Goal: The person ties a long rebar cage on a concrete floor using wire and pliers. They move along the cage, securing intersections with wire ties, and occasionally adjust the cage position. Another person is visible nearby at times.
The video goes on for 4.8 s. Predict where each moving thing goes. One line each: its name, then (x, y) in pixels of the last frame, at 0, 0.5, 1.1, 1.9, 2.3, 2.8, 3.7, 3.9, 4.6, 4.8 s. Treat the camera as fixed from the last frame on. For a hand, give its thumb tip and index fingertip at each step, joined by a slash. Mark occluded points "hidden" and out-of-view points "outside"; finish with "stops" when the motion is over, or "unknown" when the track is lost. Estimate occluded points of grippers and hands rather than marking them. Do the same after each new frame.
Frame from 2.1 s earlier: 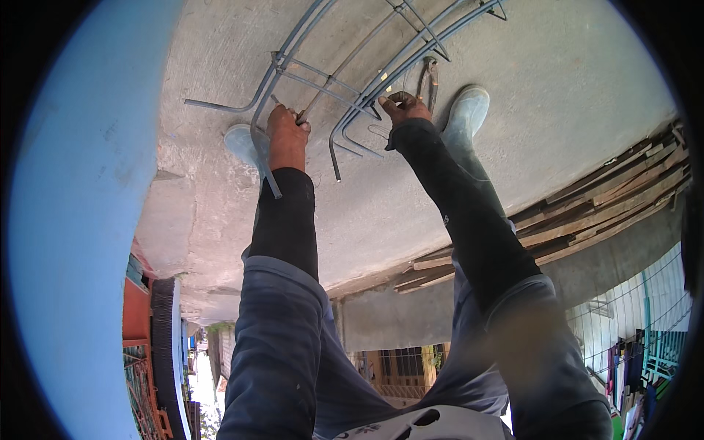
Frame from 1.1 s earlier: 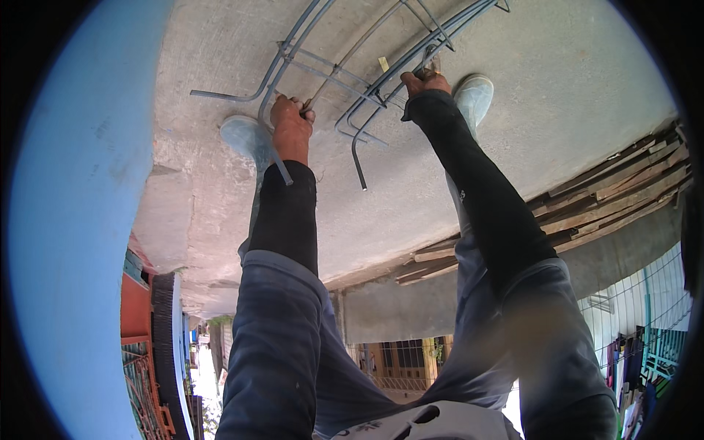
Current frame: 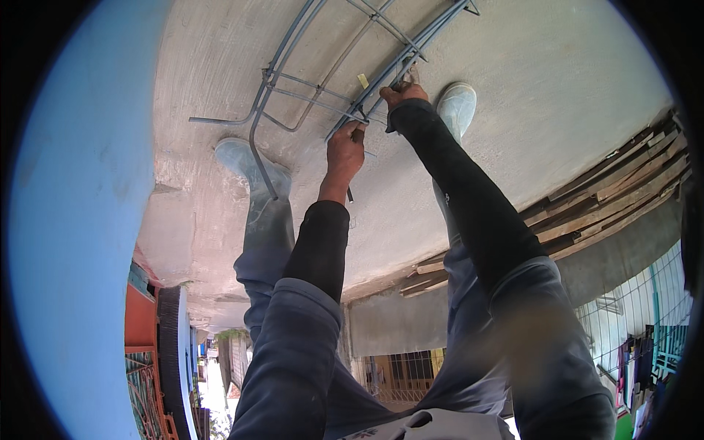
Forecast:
thin tie wire: (377, 120) (387, 135) (389, 179) (376, 118) (373, 123) (369, 127) (368, 126) (369, 127) (371, 144) (371, 148)
left hand: (362, 126)/(363, 124) (361, 131)/(357, 127) (351, 135)/(349, 128) (353, 135)/(353, 128) (356, 136)/(350, 122) (361, 129)/(360, 117) (352, 121)/(345, 119) (320, 125)/(303, 120) (299, 121)/(296, 117) (298, 123)/(296, 120)
right hand: (382, 89)/(389, 93) (403, 121)/(400, 121) (405, 150)/(397, 146) (379, 118)/(374, 116) (375, 122)/(369, 119) (369, 122)/(364, 117) (367, 118)/(362, 116) (368, 118)/(363, 117) (373, 122)/(369, 125) (374, 129)/(373, 129)

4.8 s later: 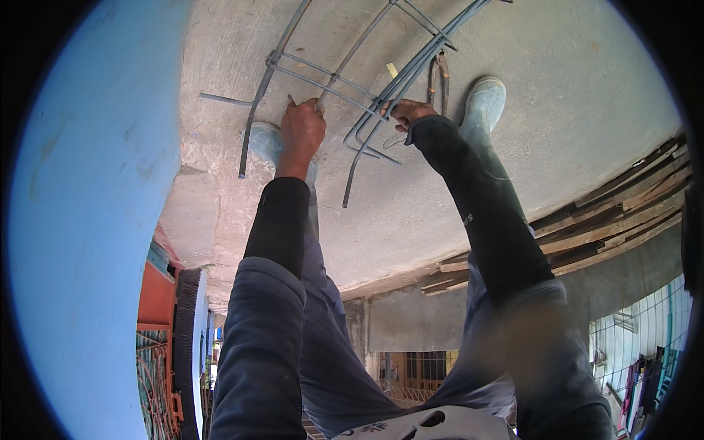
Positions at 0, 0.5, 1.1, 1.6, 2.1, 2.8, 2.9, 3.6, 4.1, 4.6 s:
left hand: (319, 110)/(318, 107) (316, 109)/(313, 98) (322, 116)/(312, 101) (376, 130)/(376, 122) (381, 124)/(380, 118) (369, 114)/(379, 119) (370, 114)/(381, 120) (367, 112)/(380, 121) (370, 107)/(379, 117) (392, 124)/(383, 123)
right hand: (396, 119)/(395, 119) (394, 121)/(398, 122) (397, 116)/(397, 121) (398, 125)/(392, 120) (401, 122)/(393, 117) (394, 113)/(389, 115) (394, 112)/(389, 115) (391, 110)/(383, 107) stops

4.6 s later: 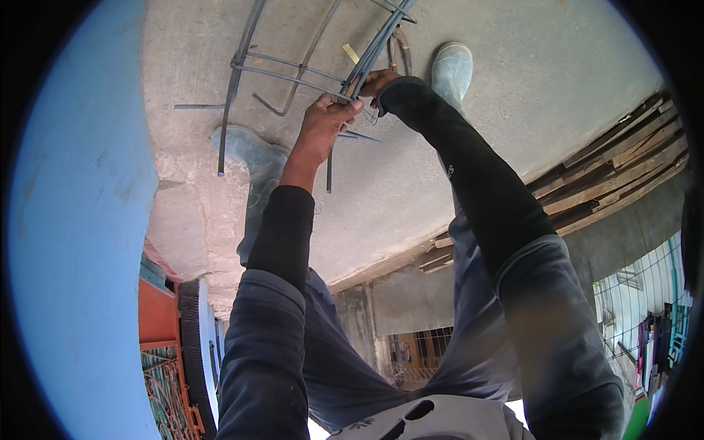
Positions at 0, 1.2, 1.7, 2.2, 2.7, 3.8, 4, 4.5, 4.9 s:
thin tie wire: (371, 114) (358, 99) (356, 98) (356, 98) (356, 96) (357, 97) (356, 96) (351, 93) (351, 92)
left hand: (361, 103)/(352, 104) (358, 108)/(347, 104) (344, 105)/(338, 98) (347, 105)/(342, 101) (344, 106)/(338, 98) (344, 98)/(348, 100) (355, 101)/(352, 106) (349, 102)/(337, 107) (350, 110)/(344, 112)

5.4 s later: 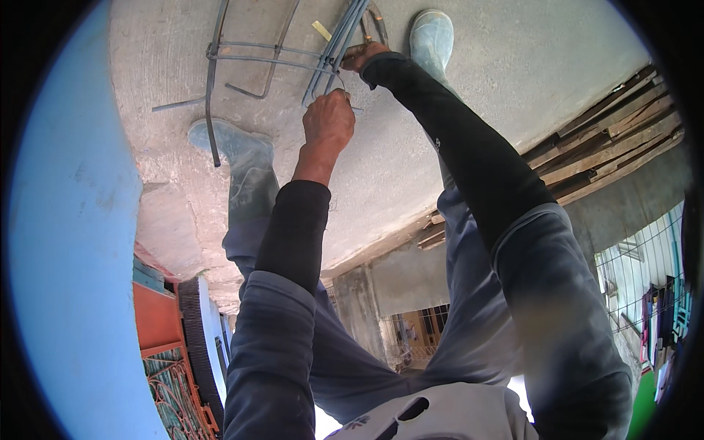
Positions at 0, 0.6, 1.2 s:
left hand: (348, 98)/(344, 100) (327, 102)/(321, 105) (324, 81)/(342, 85)
right hand: (340, 70)/(336, 61) (340, 79)/(343, 64) (349, 73)/(347, 72)

